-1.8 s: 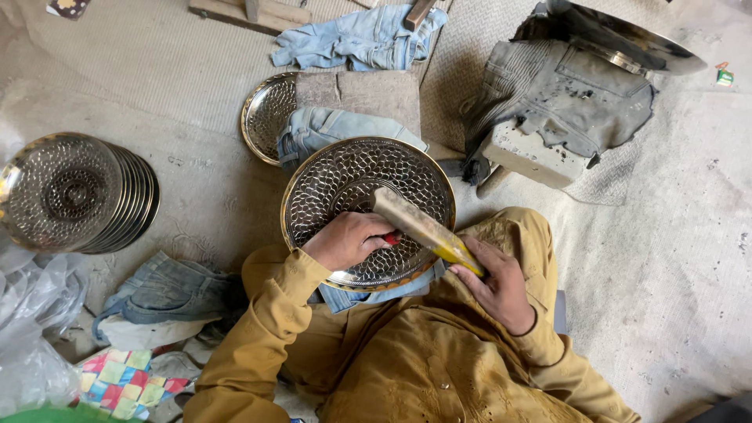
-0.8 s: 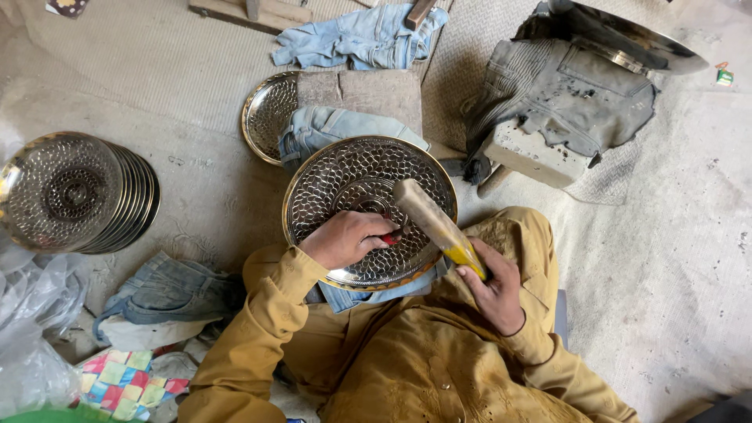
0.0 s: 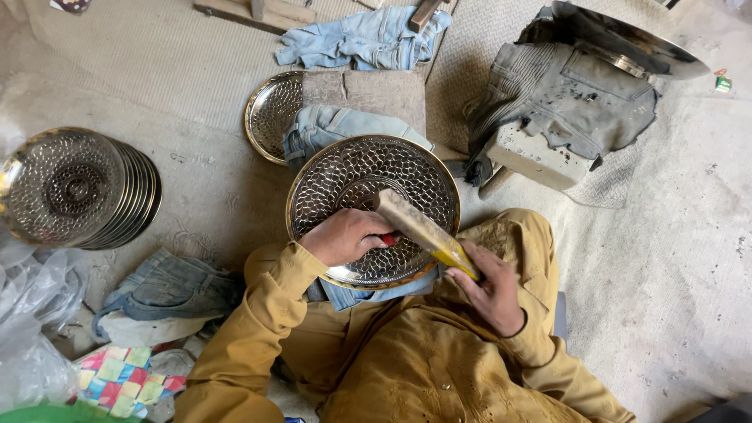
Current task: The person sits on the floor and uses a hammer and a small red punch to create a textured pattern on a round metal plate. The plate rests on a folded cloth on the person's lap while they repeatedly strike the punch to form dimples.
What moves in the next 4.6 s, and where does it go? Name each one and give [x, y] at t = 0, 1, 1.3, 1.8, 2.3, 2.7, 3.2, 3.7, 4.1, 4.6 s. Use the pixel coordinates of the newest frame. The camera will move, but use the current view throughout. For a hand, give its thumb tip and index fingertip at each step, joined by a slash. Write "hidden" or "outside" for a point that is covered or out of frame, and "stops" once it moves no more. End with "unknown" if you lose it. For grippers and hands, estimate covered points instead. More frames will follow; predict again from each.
wooden mallet stick with yellow tape: [429, 235] [449, 181] [406, 162] [453, 148] [419, 198] [422, 198] [425, 191] [425, 197] [427, 199] [427, 205]
small red punch: [387, 240] [324, 235] [346, 236] [395, 216] [398, 217] [400, 216] [402, 218] stops
left hand: [389, 246]/[391, 237] [338, 239]/[326, 224] [362, 243]/[348, 226] [403, 222]/[394, 209] [404, 223]/[398, 213] [406, 223]/[397, 216] [406, 225]/[400, 213] [404, 228]/[403, 216] stops
right hand: [448, 274]/[461, 242] [451, 223]/[465, 205] [433, 145]/[454, 139] [446, 197]/[461, 187] [490, 213]/[476, 184] [492, 213]/[477, 185] [486, 220]/[475, 188] [490, 219]/[473, 191] [484, 228]/[474, 193] [485, 228]/[474, 204]

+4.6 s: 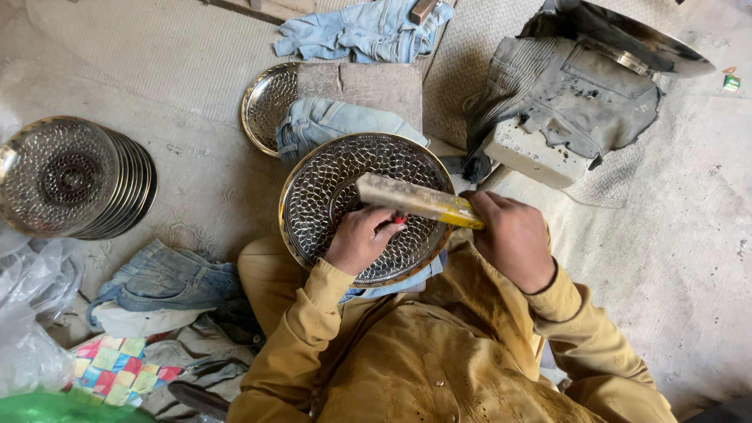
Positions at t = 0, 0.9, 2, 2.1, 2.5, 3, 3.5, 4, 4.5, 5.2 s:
wooden mallet stick with yellow tape: [422, 202] [426, 198] [429, 207] [437, 206] [432, 213] [449, 212] [446, 218] [438, 222] stops
small red punch: [398, 220] [399, 223] [396, 227] [397, 228] [397, 230] [394, 231] [394, 232] [391, 233] stops
left hand: [402, 226]/[400, 214] [400, 230]/[400, 217] [398, 234]/[398, 223] [396, 234]/[400, 220] [398, 234]/[400, 222] [398, 236]/[397, 225] [397, 237]/[398, 225] [395, 238]/[395, 226] stops
right hand: [480, 226]/[470, 202] [481, 228]/[471, 205] [477, 238]/[477, 222] [471, 237]/[473, 222] [472, 242]/[477, 229] [470, 244]/[476, 231] [471, 247]/[475, 240] [471, 247]/[477, 243] [470, 252]/[476, 242] [463, 249]/[474, 249]

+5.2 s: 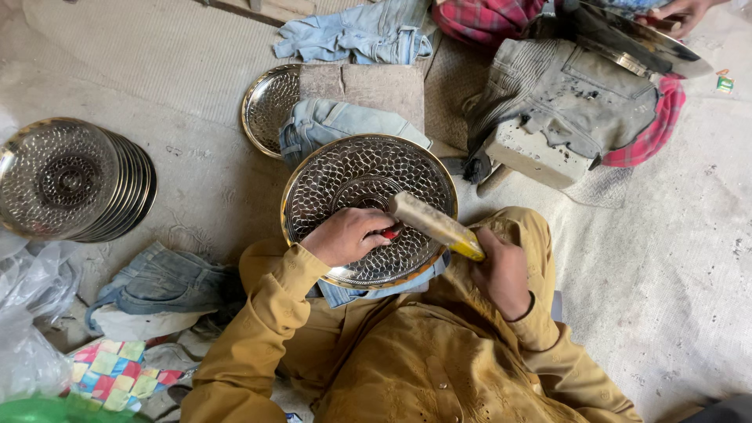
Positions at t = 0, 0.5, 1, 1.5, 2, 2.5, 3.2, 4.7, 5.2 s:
wooden mallet stick with yellow tape: [437, 226] [441, 230] [452, 231] [444, 230] [480, 210] [422, 160] [411, 203] [426, 202] [429, 203]
small red punch: [389, 235] [387, 238] [386, 237] [380, 231] [324, 236] [380, 218] [397, 222] [401, 226] [401, 229]
left hand: [392, 241]/[394, 230] [388, 242]/[394, 230] [386, 242]/[391, 230] [383, 236]/[385, 225] [339, 244]/[328, 226] [390, 226]/[380, 211] [403, 229]/[396, 221] stops
right hand: [465, 249]/[475, 250] [463, 255]/[473, 248] [462, 254]/[470, 250] [458, 253]/[465, 252] [457, 239]/[462, 230] [449, 179]/[452, 169] [472, 229]/[468, 199] [480, 229]/[473, 204] [480, 233]/[472, 211]

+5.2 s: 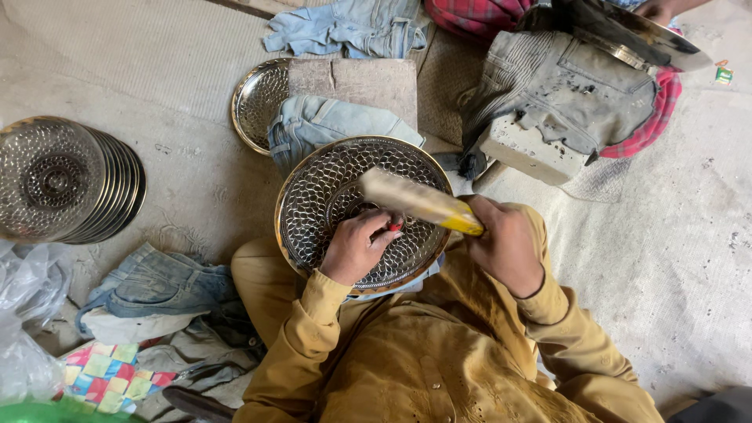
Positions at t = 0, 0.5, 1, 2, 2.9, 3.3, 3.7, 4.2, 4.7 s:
wooden mallet stick with yellow tape: [423, 201] [421, 202] [469, 204] [437, 181] [394, 188] [396, 189] [399, 188] [403, 197] [407, 196]
small red punch: [395, 227] [394, 227] [328, 215] [366, 195] [376, 205] [378, 207] stops
left hand: [396, 233]/[395, 220] [396, 235]/[397, 218] [344, 222]/[334, 209] [379, 201]/[367, 190] [384, 208]/[373, 206] [384, 210]/[376, 204] [386, 212]/[377, 205] stops
right hand: [475, 231]/[466, 209] [477, 229]/[466, 209] [473, 238]/[478, 223] [469, 239]/[486, 191] [442, 234]/[444, 198] [444, 234]/[447, 201] [446, 234]/[451, 200] [445, 236]/[451, 206] [448, 236]/[457, 205]

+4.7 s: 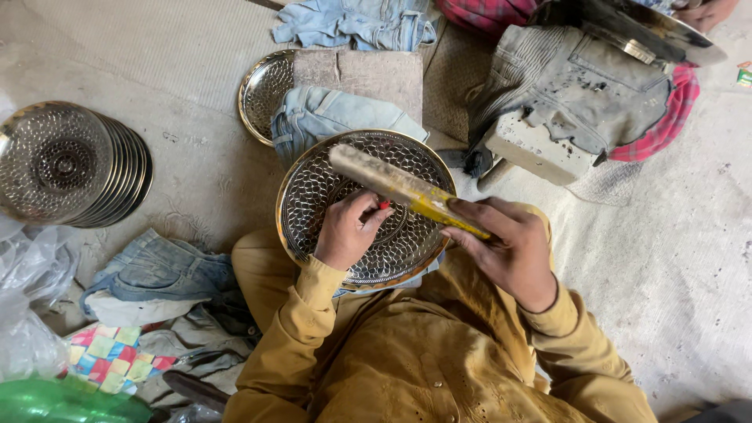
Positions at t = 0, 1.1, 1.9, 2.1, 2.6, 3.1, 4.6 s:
wooden mallet stick with yellow tape: [408, 190] [424, 196] [442, 200] [447, 200] [447, 203] [438, 208] [444, 213]
small red punch: [384, 204] [388, 210] [390, 214] [389, 213] [391, 215] [390, 217] [387, 220]
left hand: [387, 212]/[384, 200] [390, 215]/[388, 204] [389, 218]/[392, 201] [390, 218]/[391, 204] [393, 221]/[394, 208] stops
right hand: [448, 232]/[458, 201] [458, 237]/[471, 216] [467, 250]/[480, 226] [470, 248]/[484, 224] [467, 253]/[482, 231] [463, 253]/[477, 229] [458, 254]/[471, 231]

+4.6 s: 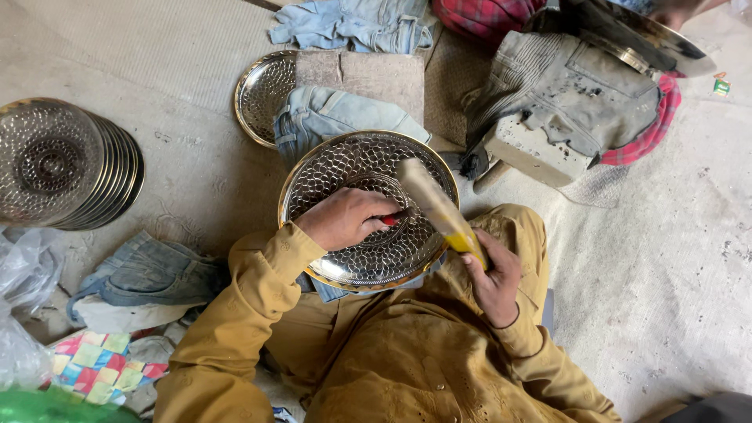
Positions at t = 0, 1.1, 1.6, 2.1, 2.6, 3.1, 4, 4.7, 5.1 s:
round dimpled metal plate: [369, 210] [369, 210] [369, 210] [359, 198] stops
wooden mallet stick with yellow tape: [443, 214] [441, 217] [440, 216] [450, 159] [357, 184] [433, 157] [402, 176] [408, 165] [408, 178]
small red punch: [388, 221] [385, 223] [383, 217] [313, 238] [343, 214] [374, 193] [375, 197] stops
left hand: [388, 227]/[394, 214] [385, 232]/[395, 217] [384, 224]/[391, 212] [326, 231]/[316, 226] [360, 220]/[349, 211] [377, 199]/[370, 185] [378, 203]/[372, 198] [381, 204]/[380, 189] [382, 206]/[380, 194]
right hand: [458, 255]/[470, 231] [454, 257]/[467, 233] [451, 260]/[468, 238] [449, 207]/[462, 190] [401, 153]/[416, 131] [447, 194]/[458, 177] [469, 191]/[461, 163] [475, 193]/[465, 169] [472, 200]/[464, 172]

